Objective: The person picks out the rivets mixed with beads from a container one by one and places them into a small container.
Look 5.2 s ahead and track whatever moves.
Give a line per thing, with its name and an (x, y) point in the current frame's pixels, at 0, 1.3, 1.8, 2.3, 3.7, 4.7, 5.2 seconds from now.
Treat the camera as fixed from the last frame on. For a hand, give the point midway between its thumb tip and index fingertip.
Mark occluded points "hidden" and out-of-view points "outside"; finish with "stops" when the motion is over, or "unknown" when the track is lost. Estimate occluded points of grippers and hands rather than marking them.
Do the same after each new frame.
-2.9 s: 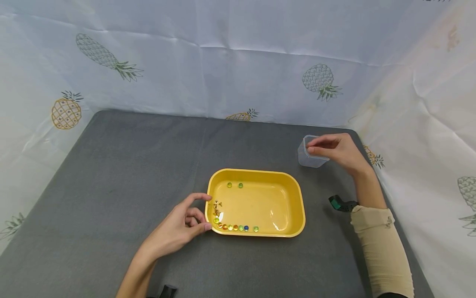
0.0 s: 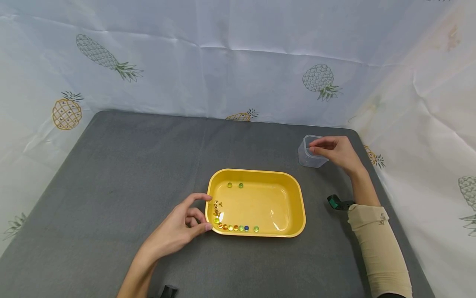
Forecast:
right hand: (313, 148) (311, 147) (307, 146) (299, 146) (248, 161) (225, 183) (217, 197)

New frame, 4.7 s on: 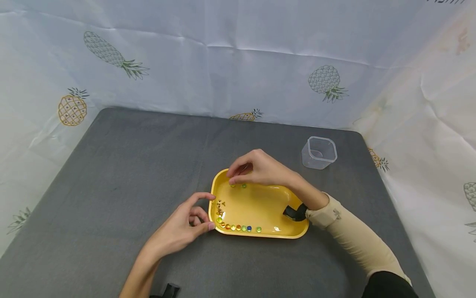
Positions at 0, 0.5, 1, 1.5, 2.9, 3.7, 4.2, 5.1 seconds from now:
small brass rivet: (224, 203) (224, 203) hidden hidden hidden (219, 203) (222, 195) (236, 174)
right hand: (229, 183) (222, 197) (219, 203) (218, 205) (218, 204) (218, 204) (221, 197) (237, 177)

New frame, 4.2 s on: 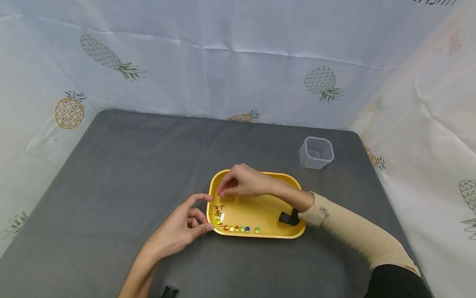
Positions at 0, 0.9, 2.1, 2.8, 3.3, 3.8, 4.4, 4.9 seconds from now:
small brass rivet: (219, 195) (233, 175) (266, 151) (291, 141) (309, 136) (316, 137) (316, 139) (314, 141)
right hand: (219, 198) (235, 177) (270, 151) (296, 141) (315, 137) (321, 136) (321, 139) (318, 140)

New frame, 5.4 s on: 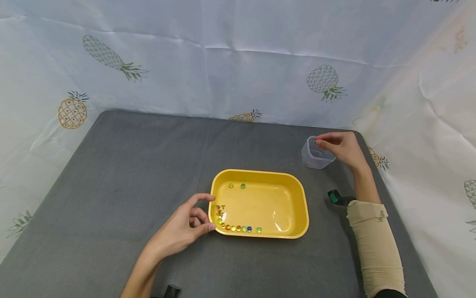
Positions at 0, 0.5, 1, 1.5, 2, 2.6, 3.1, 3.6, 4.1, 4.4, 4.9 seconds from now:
right hand: (319, 141) (319, 142) (318, 142) (318, 142) (320, 143) (318, 143) (317, 141) (315, 139) (309, 140) (305, 140) (293, 142)

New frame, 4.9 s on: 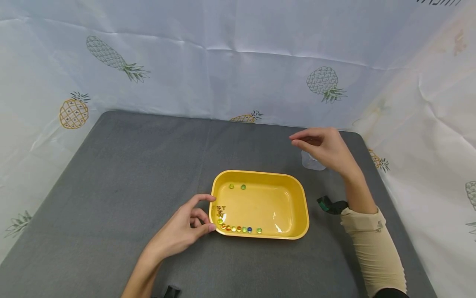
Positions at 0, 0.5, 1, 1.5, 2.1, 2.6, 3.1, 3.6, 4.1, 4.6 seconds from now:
right hand: (294, 142) (279, 149) (261, 159) (248, 167) (235, 179) (228, 187) (222, 196) (219, 202) (219, 209) (219, 211)

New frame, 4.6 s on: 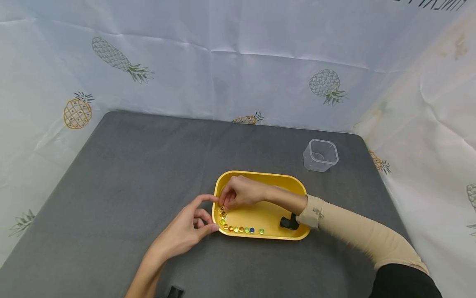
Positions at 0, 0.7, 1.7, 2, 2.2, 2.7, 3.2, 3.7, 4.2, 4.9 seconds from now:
small brass rivet: hidden hidden hidden hidden hidden (223, 210) (224, 210) (226, 204) (239, 184) (253, 172)
right hand: (221, 211) (221, 213) (221, 212) (221, 212) (221, 212) (221, 213) (222, 213) (226, 204) (241, 187) (256, 174)

